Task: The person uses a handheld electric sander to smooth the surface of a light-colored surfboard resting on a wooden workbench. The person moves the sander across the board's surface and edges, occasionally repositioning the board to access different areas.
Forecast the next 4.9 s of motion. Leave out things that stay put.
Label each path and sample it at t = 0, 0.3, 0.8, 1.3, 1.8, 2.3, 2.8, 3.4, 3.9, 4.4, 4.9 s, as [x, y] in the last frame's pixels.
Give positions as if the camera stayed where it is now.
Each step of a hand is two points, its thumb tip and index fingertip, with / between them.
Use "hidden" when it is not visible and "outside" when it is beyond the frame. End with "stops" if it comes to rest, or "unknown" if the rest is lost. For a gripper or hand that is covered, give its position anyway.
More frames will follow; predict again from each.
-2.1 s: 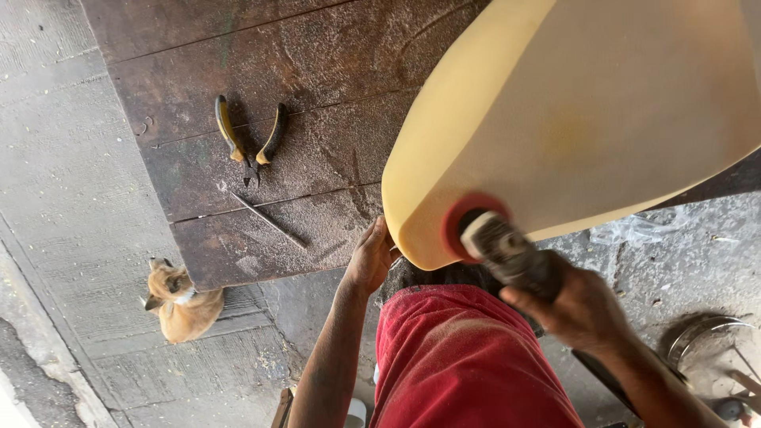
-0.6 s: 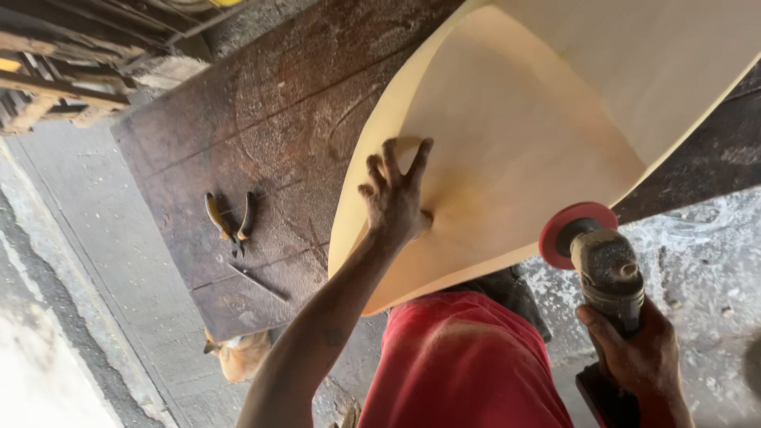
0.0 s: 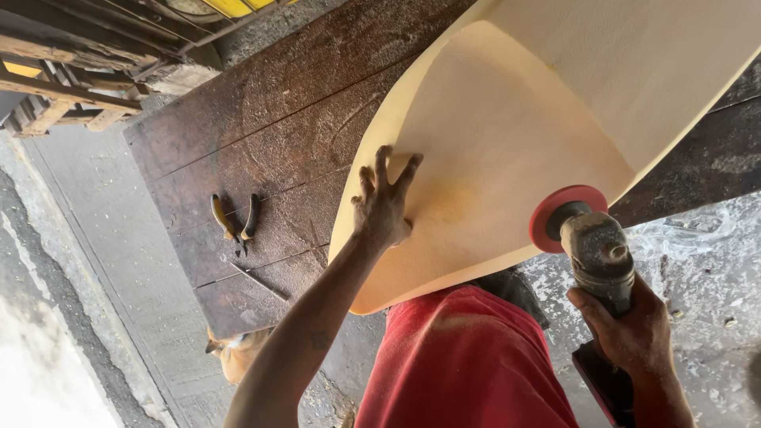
pale yellow foam seat (surfboard-shaped): [553, 119] [547, 118] [530, 117] [527, 101] [531, 112] [541, 108] [538, 117] [373, 119] [435, 76] [449, 71] [432, 61]
cordless sander with red disc: [598, 262] [590, 262] [583, 273] [580, 266] [558, 297] outside outside [708, 394] [760, 399] [695, 342] [717, 316]
left hand: [402, 227]/[417, 154] [404, 226]/[416, 151] [362, 289]/[333, 250] [353, 244]/[329, 208] [357, 256]/[353, 223] [430, 131]/[401, 70] [450, 103]/[427, 33] [319, 168]/[268, 163] [433, 155]/[405, 164] [430, 103]/[392, 76] [311, 82]/[317, 92]
right hand: [575, 294]/[593, 274] [564, 296]/[585, 276] [554, 309]/[576, 293] [551, 305]/[579, 288] [531, 335]/[561, 317] outside [577, 419]/[592, 422] [647, 390]/[664, 389] [710, 422]/[736, 410] [672, 373]/[704, 362] [681, 345]/[710, 333]

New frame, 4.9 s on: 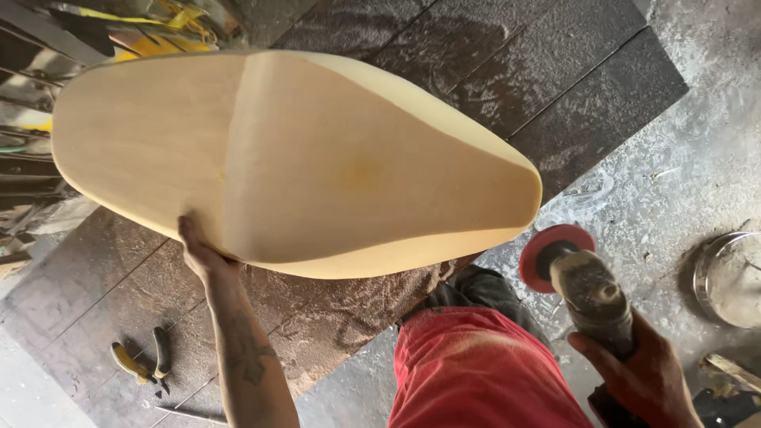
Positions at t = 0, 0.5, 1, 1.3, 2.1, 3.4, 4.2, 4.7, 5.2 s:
pale yellow foam seat (surfboard-shaped): [279, 160] [272, 196] [285, 216] [285, 216] [290, 211] [297, 204] stops
cordless sander with red disc: [594, 300] [582, 275] [500, 284] [471, 289] [539, 270] [548, 231] [552, 251] [512, 274] [511, 268]
left hand: [173, 212]/[193, 209] [201, 278]/[207, 265] [220, 298]/[195, 309] [357, 176]/[338, 152] [371, 153]/[346, 131] stops
right hand: [577, 338]/[598, 316] [572, 317]/[592, 279] [502, 319]/[520, 284] [472, 321]/[494, 290] [529, 304]/[557, 291] [562, 271]/[578, 249] [560, 284]/[574, 256] [525, 300]/[539, 276] [528, 295]/[537, 266]

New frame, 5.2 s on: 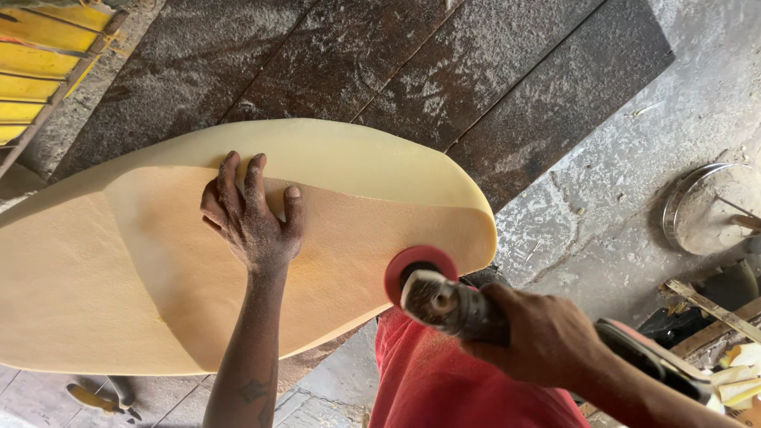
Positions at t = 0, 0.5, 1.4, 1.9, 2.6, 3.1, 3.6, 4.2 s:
pale yellow foam seat (surfboard-shaped): [212, 250] [211, 250] [208, 247] [212, 230] [216, 233] [206, 251] stops
cordless sander with red disc: [454, 308] [485, 271] [619, 246] [642, 282] [645, 270] [641, 259] [636, 249] [575, 299]
left hand: [291, 183]/[260, 157] [293, 184]/[262, 157] [291, 185]/[262, 157] [318, 256]/[275, 258] [380, 266]/[388, 229] [396, 288]/[407, 271] [426, 295]/[417, 284] [284, 252]/[258, 247]
right hand: [469, 345]/[482, 302] [487, 320]/[509, 282] [591, 291]/[616, 278] [621, 312]/[624, 298] [623, 253]/[632, 235] unknown

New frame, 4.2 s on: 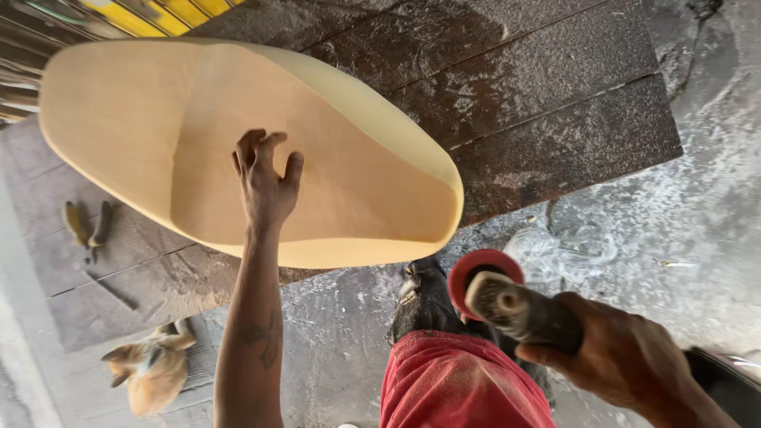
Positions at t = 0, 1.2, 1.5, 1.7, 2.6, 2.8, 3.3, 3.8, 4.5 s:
cordless sander with red disc: [521, 313] [486, 259] [480, 271] [490, 238] [455, 277] [471, 257] [448, 279] [483, 223] [495, 217]
right hand: [531, 353]/[563, 327] [488, 289]/[518, 255] [489, 298]/[517, 262] [496, 274]/[531, 238] [465, 305]/[484, 262] [481, 287]/[507, 247] [459, 306]/[481, 259] [483, 257]/[514, 219] [496, 255]/[524, 217]

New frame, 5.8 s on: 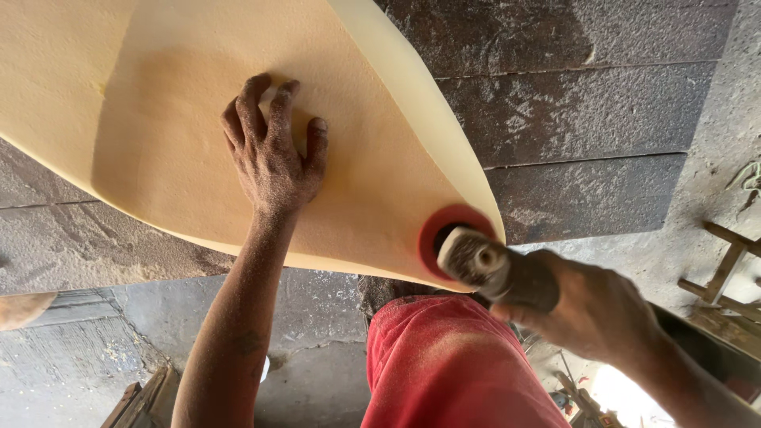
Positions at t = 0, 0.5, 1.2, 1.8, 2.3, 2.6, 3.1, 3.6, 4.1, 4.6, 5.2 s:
cordless sander with red disc: [495, 269] [444, 301] [428, 306] [422, 304] [489, 216] [404, 298] [475, 212] [419, 269] [388, 296] [468, 192] [434, 224]
left hand: [313, 120]/[292, 84] [316, 120]/[294, 84] [323, 123]/[298, 86] [328, 119]/[306, 82] [296, 111]/[297, 84] [297, 113]/[299, 85] [292, 123]/[300, 86] [291, 118]/[304, 86] [286, 118]/[300, 84] [280, 121]/[300, 83] [282, 128]/[299, 85]
right hand: [491, 315]/[518, 269] [451, 342]/[471, 292] [437, 346]/[460, 292] [432, 342]/[458, 295] [481, 269]/[516, 231] [411, 337]/[440, 285] [466, 264]/[493, 224] [422, 309]/[451, 264] [397, 333]/[425, 279] [458, 242]/[487, 207] [432, 267]/[459, 226]

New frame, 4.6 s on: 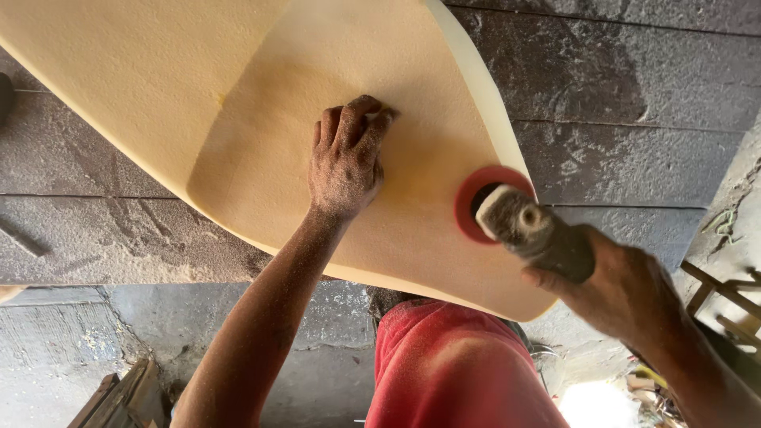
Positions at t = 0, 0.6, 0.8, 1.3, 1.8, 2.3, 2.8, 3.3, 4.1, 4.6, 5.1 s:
cordless sander with red disc: [533, 231] [496, 256] [530, 215] [491, 249] [454, 312] [536, 251] [461, 329] [506, 304] [488, 309] [550, 221] [457, 297]
right hand: [523, 277]/[547, 246] [496, 299]/[517, 260] [520, 267]/[545, 230] [494, 290]/[513, 250] [454, 355]/[477, 299] [533, 300]/[554, 264] [467, 368]/[490, 319] [506, 345]/[525, 302] [494, 350]/[515, 307] [538, 272]/[562, 237] [468, 335]/[488, 287]

